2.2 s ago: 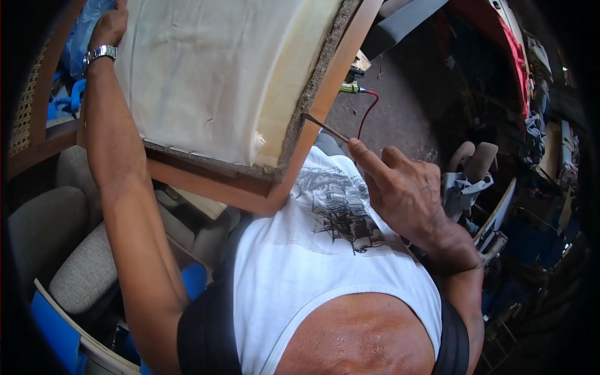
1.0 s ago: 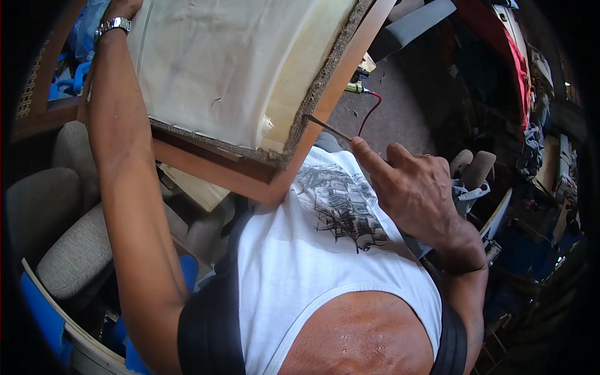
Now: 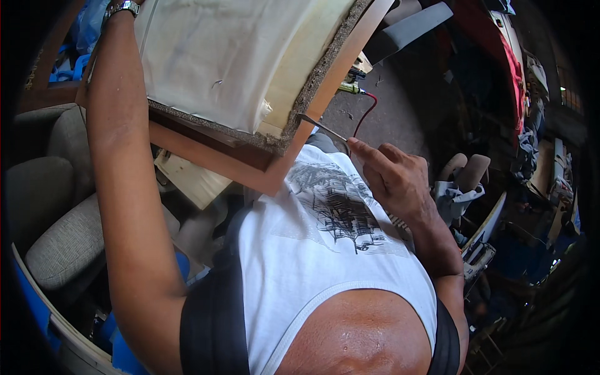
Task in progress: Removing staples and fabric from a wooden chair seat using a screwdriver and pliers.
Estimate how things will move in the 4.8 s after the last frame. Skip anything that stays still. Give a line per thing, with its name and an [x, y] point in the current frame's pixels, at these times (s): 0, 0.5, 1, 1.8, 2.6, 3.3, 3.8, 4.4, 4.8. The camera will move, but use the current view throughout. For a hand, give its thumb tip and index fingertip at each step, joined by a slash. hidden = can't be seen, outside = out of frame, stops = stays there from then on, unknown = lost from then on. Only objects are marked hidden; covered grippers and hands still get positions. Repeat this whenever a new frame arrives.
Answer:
flathead screwdriver with black and yellow handle: [341, 138] [340, 137] [332, 129] [340, 153] [328, 166] [330, 165] [328, 172] [329, 158] [348, 161]
padded chair seat with cream cover and brown fabric edge: [232, 39] [235, 41] [233, 35] [219, 39] [224, 42] [236, 23] [237, 25] [233, 28] [241, 10]
left hand: outside outside outside outside/[121, 0] outside/[121, 3] outside outside outside outside
right hand: [369, 161]/[353, 144] [366, 171]/[349, 140] [343, 144]/[337, 130] [362, 174]/[347, 155] [348, 196]/[333, 171] [349, 187]/[337, 169] [344, 197]/[335, 179] [339, 175]/[332, 160] [353, 173]/[363, 181]

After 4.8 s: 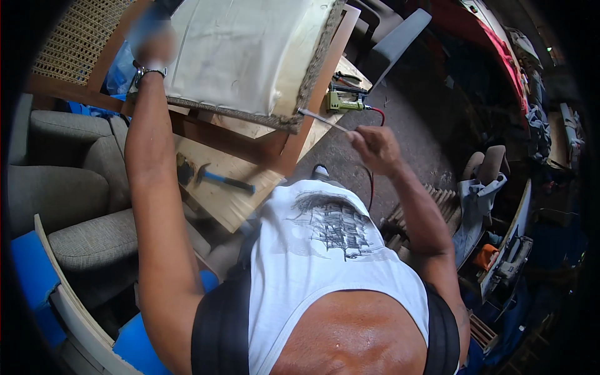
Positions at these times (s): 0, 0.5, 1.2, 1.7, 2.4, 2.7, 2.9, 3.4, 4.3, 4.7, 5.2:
flathead screwdriver with black and yellow handle: [341, 128] [358, 147] [332, 160] [327, 150] [328, 161] [318, 161] [318, 158] [313, 155] [318, 170] [306, 167] [297, 169]
padded chair seat with cream cover and brown fabric edge: [246, 42] [241, 53] [254, 55] [251, 68] [258, 60] [258, 59] [258, 59] [254, 69] [254, 48] [253, 50] [256, 61]
left hand: [169, 27]/[153, 35] [158, 28]/[145, 38] outside/[179, 6] outside/[171, 5] outside/[177, 1] outside/[177, 2] outside/[180, 2] outside/[176, 4] outside outside outside
right hand: [347, 136]/[360, 146] [370, 166]/[362, 145] [340, 190]/[336, 164] [341, 179]/[330, 154] [335, 189]/[330, 163] [328, 191]/[321, 164] [325, 191]/[321, 163] [322, 189]/[316, 159] [325, 209]/[323, 174] [301, 206]/[311, 170] [291, 209]/[300, 171]

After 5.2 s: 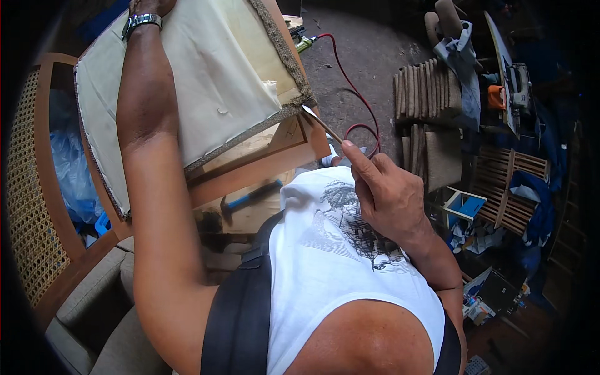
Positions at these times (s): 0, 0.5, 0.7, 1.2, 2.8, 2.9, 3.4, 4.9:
flathead screwdriver with black and yellow handle: [339, 141] [340, 139] [343, 136] [342, 136] [343, 146] [338, 133] [351, 118] [404, 41]
padded chair seat with cream cover and brown fabric edge: [192, 75] [191, 78] [191, 75] [189, 77] [187, 81] [189, 79] [191, 77] [189, 50]
right hand: [360, 179]/[348, 141] [361, 181]/[349, 143] [363, 176]/[352, 141] [364, 177]/[351, 141] [350, 159]/[346, 139] [347, 145]/[341, 127] [358, 134]/[350, 110] [417, 64]/[410, 40]

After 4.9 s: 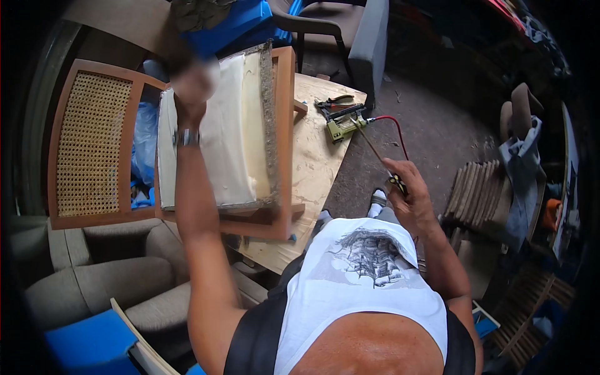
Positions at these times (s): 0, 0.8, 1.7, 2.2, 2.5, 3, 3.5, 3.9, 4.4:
flathead screwdriver with black and yellow handle: [382, 161] [173, 140] [176, 125] [172, 129] [172, 127] [173, 129] stops
orange and black handled pliers: [335, 101] [335, 101] [326, 94] [283, 15] [277, 18] [282, 19] [286, 29] [271, 25] [269, 28]
padded chair seat with cream cover and brown fabric edge: [220, 131] [223, 132] [222, 116] stops
left hand: [201, 65]/[210, 74] [186, 141]/[171, 140] [191, 132]/[179, 130] [187, 136]/[174, 133] [187, 135]/[174, 134] stops
right hand: [393, 188]/[386, 162] [355, 136]/[351, 132] [328, 93]/[330, 91] [296, 19]/[293, 14] [295, 18]/[282, 14] [299, 17]/[287, 16] [304, 19]/[290, 21] [294, 16]/[278, 16] [286, 21]/[277, 15]

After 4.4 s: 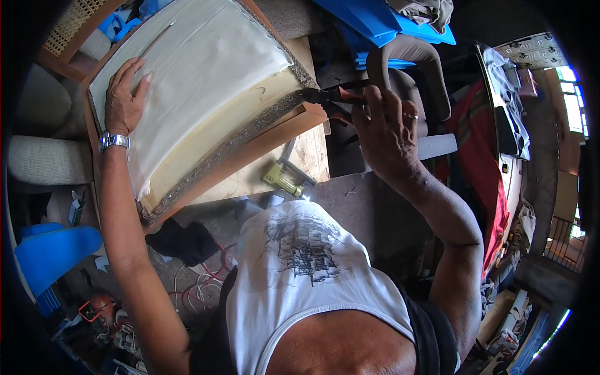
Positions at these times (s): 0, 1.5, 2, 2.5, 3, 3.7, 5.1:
orange and black handled pliers: [336, 101] [319, 107] [315, 113] [305, 116] [297, 120] [294, 123] [258, 167]
right hand: [355, 120]/[361, 105] [323, 138]/[331, 127] [337, 132]/[334, 112] [307, 146]/[320, 140] [323, 139]/[317, 117] [313, 141]/[318, 124] [260, 191]/[275, 187]

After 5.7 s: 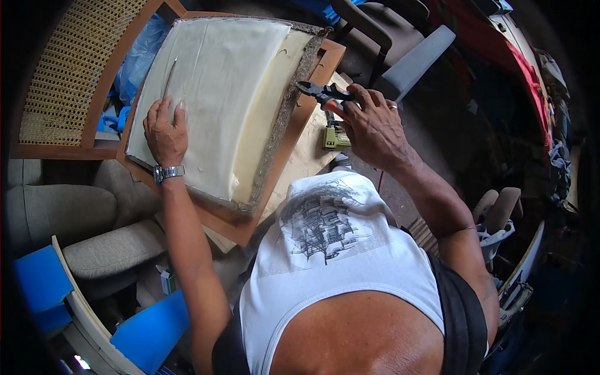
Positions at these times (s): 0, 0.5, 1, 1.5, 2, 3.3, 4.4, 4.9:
flathead screwdriver with black and yellow handle: [167, 88] [163, 92] [163, 93] [162, 94] [164, 92] [153, 105] stops
orange and black handled pliers: [329, 97] [315, 106] [331, 101] [311, 112] [317, 119] [298, 154] [288, 183] [284, 178]
left hand: [179, 106]/[167, 98] [178, 107]/[165, 99] [177, 108]/[165, 100] [177, 108]/[165, 100] [177, 106]/[166, 99] [171, 114]/[159, 108] [172, 119]/[161, 112] [172, 118]/[161, 113]
right hand: [347, 124]/[347, 107] [318, 132]/[332, 127] [342, 126]/[344, 105] [323, 144]/[334, 128] [316, 143]/[317, 138] [288, 169]/[287, 168] [286, 210]/[304, 195] [276, 204]/[288, 202]

